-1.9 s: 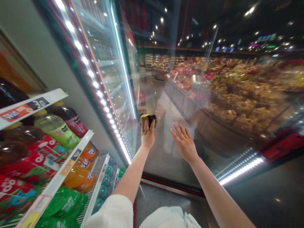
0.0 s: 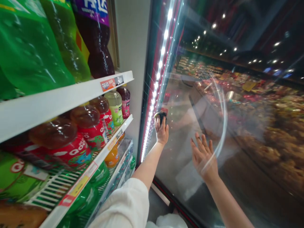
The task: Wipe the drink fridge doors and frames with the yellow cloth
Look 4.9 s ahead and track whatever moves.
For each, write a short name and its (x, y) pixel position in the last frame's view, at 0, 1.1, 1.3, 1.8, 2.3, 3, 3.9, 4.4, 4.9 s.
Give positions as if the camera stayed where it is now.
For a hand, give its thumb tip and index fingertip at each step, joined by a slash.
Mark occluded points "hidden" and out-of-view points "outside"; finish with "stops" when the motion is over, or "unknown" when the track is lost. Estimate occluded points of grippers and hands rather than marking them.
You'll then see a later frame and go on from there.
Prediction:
yellow and black cloth: (161, 118) (168, 95) (165, 81) (154, 75) (147, 117) (159, 138) (186, 140) (198, 149) (220, 157)
left hand: (166, 127)/(164, 119) (169, 103)/(174, 96) (167, 90)/(175, 82) (156, 85)/(162, 74) (150, 122)/(153, 116) (161, 138)/(156, 132) (185, 147)/(192, 144) (196, 156)/(206, 156) (217, 163)/(231, 164)
right hand: (195, 150)/(190, 138) (184, 141)/(176, 132) (178, 126)/(171, 118) (172, 110)/(167, 101) (164, 126)/(159, 120) (174, 140)/(169, 134) (217, 168)/(211, 156) (224, 172)/(217, 159) (255, 191)/(243, 174)

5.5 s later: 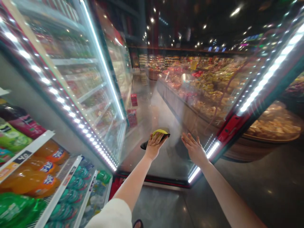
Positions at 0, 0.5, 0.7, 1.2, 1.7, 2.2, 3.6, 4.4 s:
yellow and black cloth: (159, 136) (165, 138) (166, 134) (186, 128) (192, 139) (202, 135) (191, 135) (178, 140)
left hand: (159, 142)/(167, 137) (165, 143)/(175, 142) (166, 139)/(174, 135) (183, 136)/(190, 133) (188, 145)/(195, 144) (198, 141)/(206, 140) (191, 141)/(197, 139) (177, 145)/(183, 144)
right hand: (190, 147)/(181, 138) (196, 151)/(187, 142) (197, 151)/(188, 142) (198, 149)/(190, 141) (204, 148)/(198, 144) (207, 150)/(201, 145) (205, 148)/(202, 143) (188, 147)/(184, 140)

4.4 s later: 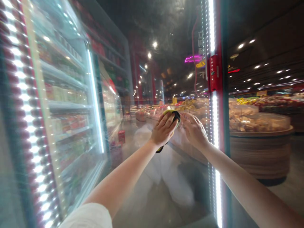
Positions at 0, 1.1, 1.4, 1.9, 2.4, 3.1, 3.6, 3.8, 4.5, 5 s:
yellow and black cloth: (171, 118) (126, 116) (119, 135) (100, 140) (84, 146) (65, 146) (56, 154) (65, 179) (80, 168) (96, 161)
left hand: (172, 129)/(179, 120) (131, 126)/(132, 115) (124, 144)/(125, 134) (106, 147)/(107, 137) (90, 153)/(90, 143) (75, 150)/(71, 141) (67, 158)/(61, 149) (72, 181)/(67, 173) (88, 171)/(81, 162) (104, 165)/(100, 156)
right hand: (187, 125)/(178, 116) (153, 138)/(148, 133) (149, 139)/(145, 134) (130, 149)/(123, 144) (122, 151)/(112, 147) (120, 155)/(112, 149) (122, 156)/(114, 150) (125, 155)/(114, 150) (128, 152)/(115, 150) (143, 160)/(134, 156)

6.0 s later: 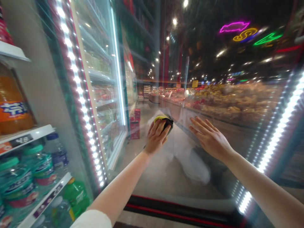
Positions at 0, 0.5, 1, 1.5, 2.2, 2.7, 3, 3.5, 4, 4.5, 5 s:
yellow and black cloth: (163, 123) (180, 124) (194, 116) (206, 116) (233, 124) (238, 127) (227, 137) (233, 139) (249, 134) (268, 97) (252, 135)
left hand: (166, 134)/(170, 125) (182, 136)/(189, 127) (197, 129)/(205, 119) (212, 128)/(217, 117) (233, 135)/(245, 126) (228, 137)/(239, 127) (215, 137)/(228, 128) (214, 143)/(227, 134) (221, 143)/(237, 135) (237, 139)/(255, 130) (232, 151)/(245, 141)
right hand: (200, 134)/(188, 128) (210, 136)/(198, 129) (226, 140)/(213, 131) (238, 145)/(226, 135) (254, 149)/(245, 135) (229, 137)/(229, 127) (223, 146)/(218, 136) (231, 146)/(225, 138) (241, 139)/(236, 131) (255, 108)/(250, 99) (245, 141)/(239, 134)

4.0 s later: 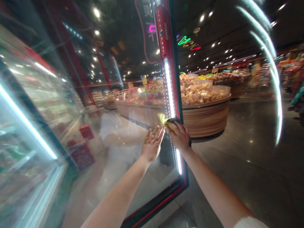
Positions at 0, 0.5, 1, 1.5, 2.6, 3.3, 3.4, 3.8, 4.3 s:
yellow and black cloth: (173, 124) (171, 90) (176, 124) (180, 150) (160, 136) (134, 156) (140, 156) (125, 164) (117, 171)
left hand: (157, 142)/(164, 130) (166, 133)/(173, 120) (168, 144)/(172, 131) (162, 161)/(167, 148) (133, 182)/(133, 166) (113, 193)/(111, 175) (108, 196)/(107, 178) (98, 206)/(96, 187) (89, 217)/(90, 194)
right hand: (170, 131)/(164, 126) (167, 101)/(161, 95) (174, 131)/(168, 126) (179, 155)/(172, 152) (156, 145)/(154, 135) (136, 166)/(125, 163) (142, 165)/(131, 162) (130, 175)/(117, 172) (123, 181)/(107, 182)

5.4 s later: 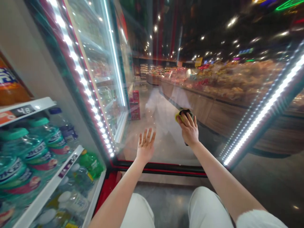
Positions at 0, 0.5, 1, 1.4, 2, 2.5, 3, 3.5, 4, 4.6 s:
yellow and black cloth: (183, 116) (167, 116) (152, 120) (139, 128) (138, 125) (128, 124) (127, 131) (122, 140) (120, 142) (123, 151)
left hand: (151, 145)/(155, 132) (144, 150)/(144, 137) (137, 152)/(137, 138) (135, 155)/(134, 141) (134, 155)/(129, 142) (131, 155)/(130, 141) (124, 156)/(124, 142) (114, 157)/(112, 144) (113, 160)/(111, 147) (111, 166)/(110, 152)
right hand: (182, 125)/(176, 117) (166, 125)/(159, 120) (153, 129)/(146, 122) (141, 135)/(133, 132) (139, 133)/(130, 129) (130, 134)/(121, 129) (129, 140)/(121, 135) (123, 147)/(115, 145) (120, 147)/(113, 146) (120, 157)/(115, 157)

